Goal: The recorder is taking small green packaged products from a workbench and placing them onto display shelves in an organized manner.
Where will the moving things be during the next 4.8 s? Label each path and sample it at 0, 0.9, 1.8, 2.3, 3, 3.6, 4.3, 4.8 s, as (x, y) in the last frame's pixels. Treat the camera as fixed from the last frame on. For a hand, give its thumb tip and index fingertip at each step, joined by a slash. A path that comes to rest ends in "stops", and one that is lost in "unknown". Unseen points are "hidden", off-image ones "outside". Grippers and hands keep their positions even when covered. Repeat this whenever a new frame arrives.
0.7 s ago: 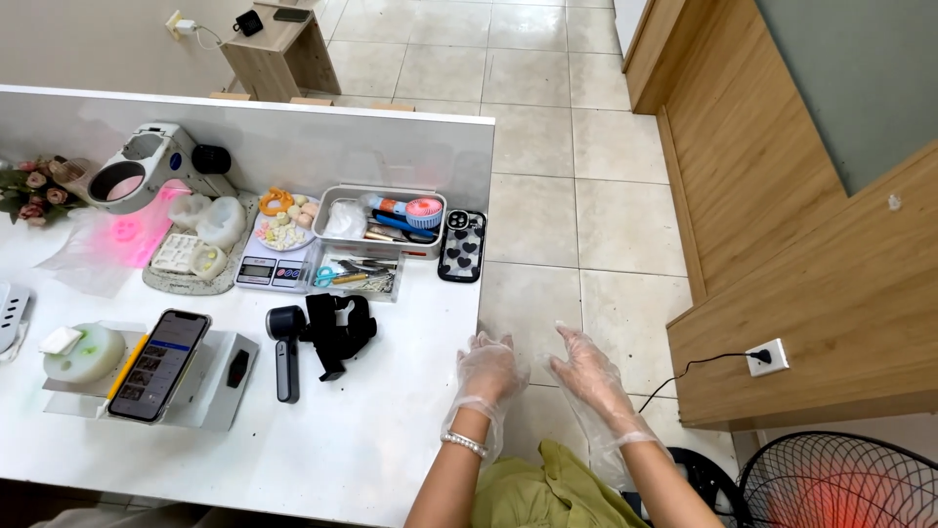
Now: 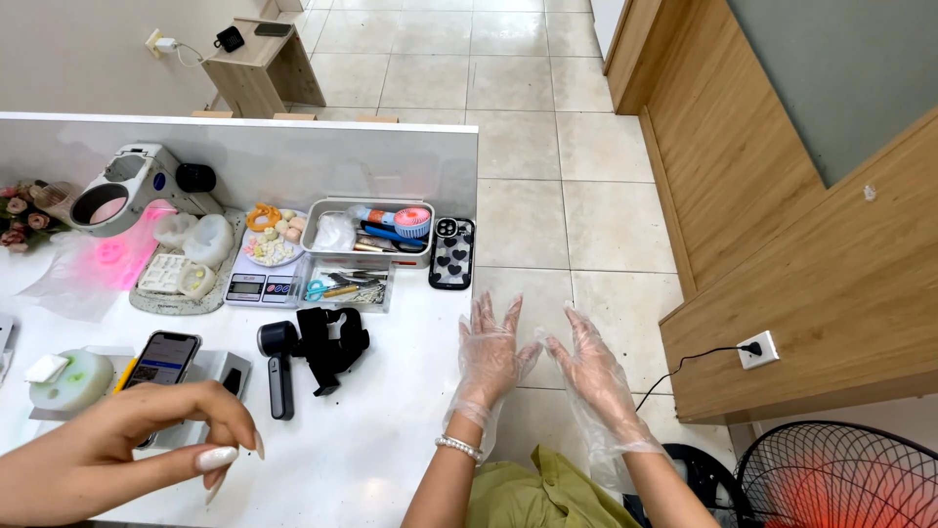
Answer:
left hand: (537, 347)/(515, 295) (570, 241)/(536, 184) (571, 257)/(528, 199) (563, 294)/(522, 238) (565, 299)/(523, 246) (566, 294)/(523, 242) (571, 288)/(529, 235) (598, 253)/(556, 206)
right hand: (547, 343)/(571, 307) (580, 250)/(616, 205) (586, 264)/(615, 213) (578, 298)/(604, 248) (578, 303)/(602, 255) (580, 298)/(604, 251) (585, 292)/(606, 245) (610, 254)/(629, 211)

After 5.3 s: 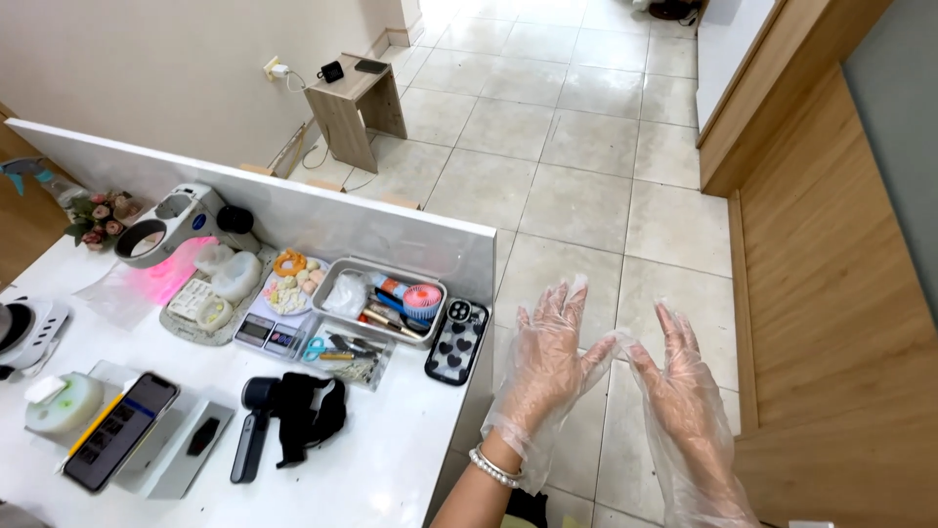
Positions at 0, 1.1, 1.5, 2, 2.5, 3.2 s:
left hand: (613, 343)/(577, 282) (722, 66)/(693, 39) (719, 28)/(691, 9) outside outside outside
right hand: (630, 348)/(663, 303) (742, 76)/(760, 58) (741, 31)/(754, 19) outside outside outside

